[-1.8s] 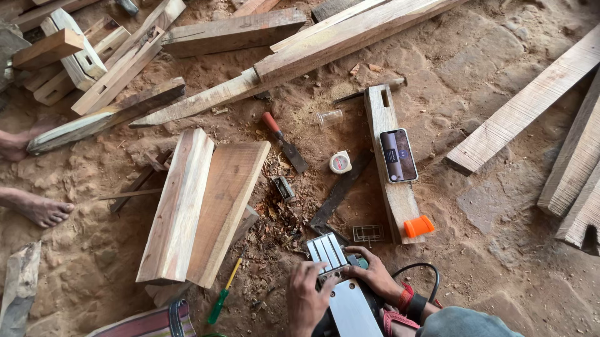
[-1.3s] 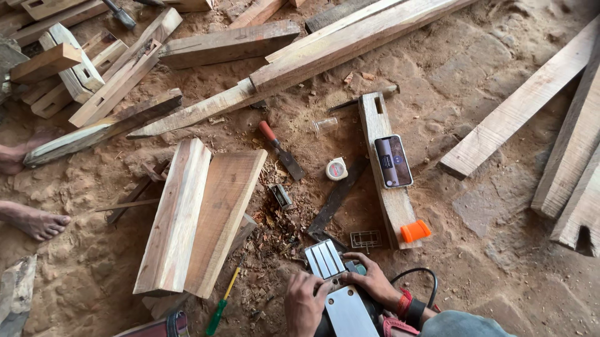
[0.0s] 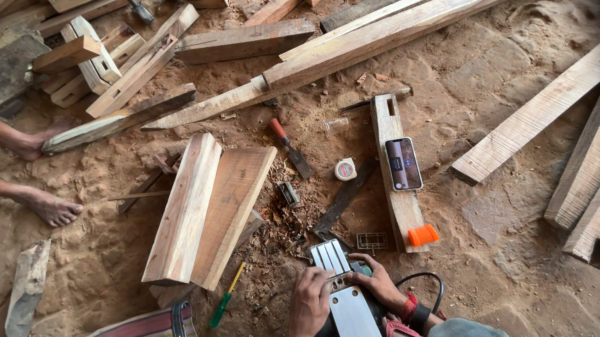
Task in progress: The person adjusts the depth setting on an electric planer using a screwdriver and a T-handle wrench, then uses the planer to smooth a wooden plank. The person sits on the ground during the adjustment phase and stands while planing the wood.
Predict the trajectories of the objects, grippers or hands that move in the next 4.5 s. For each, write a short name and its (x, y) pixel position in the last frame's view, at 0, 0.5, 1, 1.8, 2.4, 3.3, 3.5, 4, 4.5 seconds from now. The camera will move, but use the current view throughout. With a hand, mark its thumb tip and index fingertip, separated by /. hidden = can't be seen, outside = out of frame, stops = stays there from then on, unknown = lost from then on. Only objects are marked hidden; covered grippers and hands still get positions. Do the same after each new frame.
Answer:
electric planer with silver base: (347, 297) (347, 293) (347, 294) (347, 295) (353, 302) (352, 303) (352, 304) (341, 278) (352, 308)
left hand: (331, 284)/(332, 278) (331, 284)/(323, 282) (332, 282)/(325, 282) (332, 281)/(323, 282) (259, 309)/(254, 304) (262, 315)/(263, 308) (262, 313)/(260, 313) (276, 297)/(273, 286) (342, 288)/(337, 283)
right hand: (349, 276)/(350, 258) (349, 273)/(350, 256) (349, 274)/(349, 257) (351, 274)/(350, 256) (357, 269)/(355, 255) (370, 263)/(364, 255) (371, 262)/(364, 254) (355, 248)/(351, 237) (351, 301)/(344, 279)

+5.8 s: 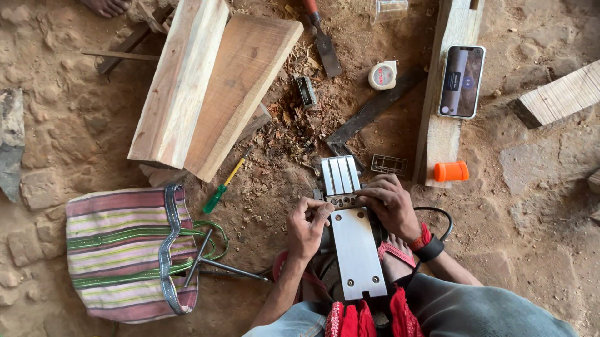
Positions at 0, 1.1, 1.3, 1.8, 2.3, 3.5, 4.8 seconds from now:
left hand: (330, 207)/(324, 210) (328, 208)/(325, 211) (328, 208)/(325, 210) (329, 210)/(323, 212) (328, 195)/(333, 192) (348, 202)/(352, 201) (349, 206)/(345, 198)

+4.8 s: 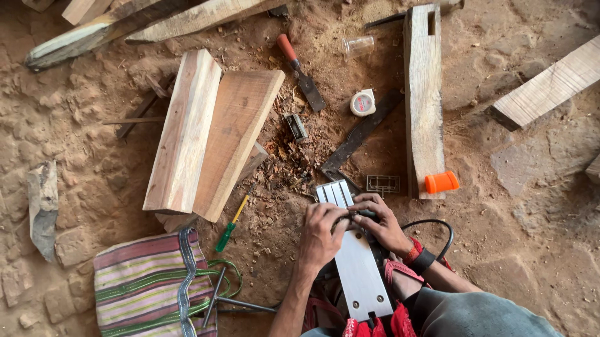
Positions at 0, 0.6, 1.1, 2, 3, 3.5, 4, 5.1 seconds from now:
left hand: (346, 222)/(343, 215) (346, 223)/(346, 220) (348, 227)/(344, 214) (343, 222)/(347, 220) (342, 219)/(344, 212) (345, 227)/(336, 225) (343, 224)/(343, 221) (345, 225)/(337, 221)

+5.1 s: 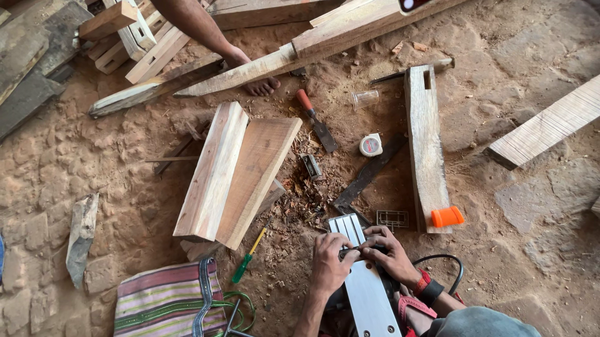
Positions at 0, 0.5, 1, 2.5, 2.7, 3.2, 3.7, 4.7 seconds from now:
metal T-handle wrench: (236, 331) (236, 331) (236, 331) (236, 331) (236, 331) (246, 336) (291, 241) (367, 214)
left hand: (355, 254)/(348, 249) (356, 254)/(351, 248) (356, 254)/(351, 253) (260, 277)/(246, 268) (268, 298)/(259, 290) (256, 330)/outside (302, 251)/(302, 242) (372, 228)/(373, 221)
right hand: (365, 252)/(363, 250) (365, 252)/(364, 250) (364, 254)/(368, 252) (359, 257)/(353, 249) (359, 256)/(357, 250) (358, 254)/(360, 248) (358, 258)/(345, 243) (367, 252)/(367, 240)

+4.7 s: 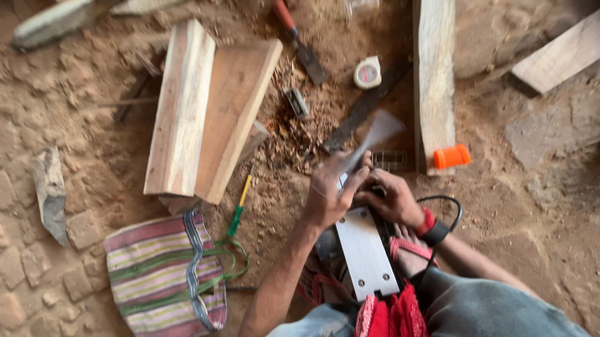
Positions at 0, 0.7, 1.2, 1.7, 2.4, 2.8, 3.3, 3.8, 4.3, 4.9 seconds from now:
metal T-handle wrench: (361, 157) (361, 157) (370, 155) (361, 146) (374, 153) (322, 143) (336, 146) (361, 157) (350, 159) (345, 171)
left hand: (365, 172)/(367, 163) (380, 183)/(372, 150) (385, 185)/(379, 158) (326, 147)/(364, 129) (372, 148)/(396, 134) (312, 149)/(332, 139) (334, 145)/(346, 135) (359, 166)/(362, 145) (359, 173)/(358, 164) (334, 172)/(356, 142)
right hand: (359, 196)/(359, 183) (367, 196)/(360, 177) (363, 202)/(357, 185) (362, 196)/(372, 170) (371, 188)/(368, 184) (369, 193)/(372, 186) (368, 193)/(371, 185) (368, 195)/(375, 173) (367, 196)/(366, 177) (360, 203)/(358, 171)

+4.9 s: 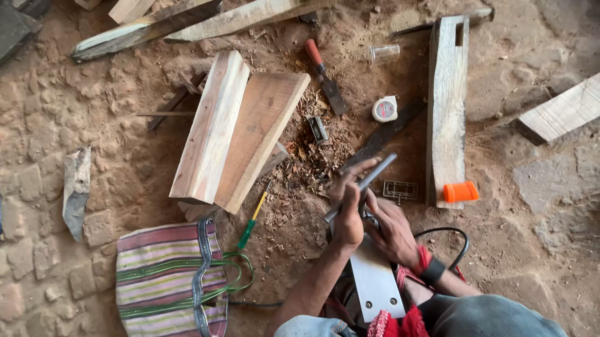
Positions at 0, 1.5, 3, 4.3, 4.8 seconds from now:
left hand: (351, 191)/(372, 167) (355, 175)/(370, 180) (365, 202)/(365, 182) (376, 210)/(356, 173) (333, 176)/(355, 167)
right hand: (369, 227)/(370, 196) (376, 225)/(376, 218) stops

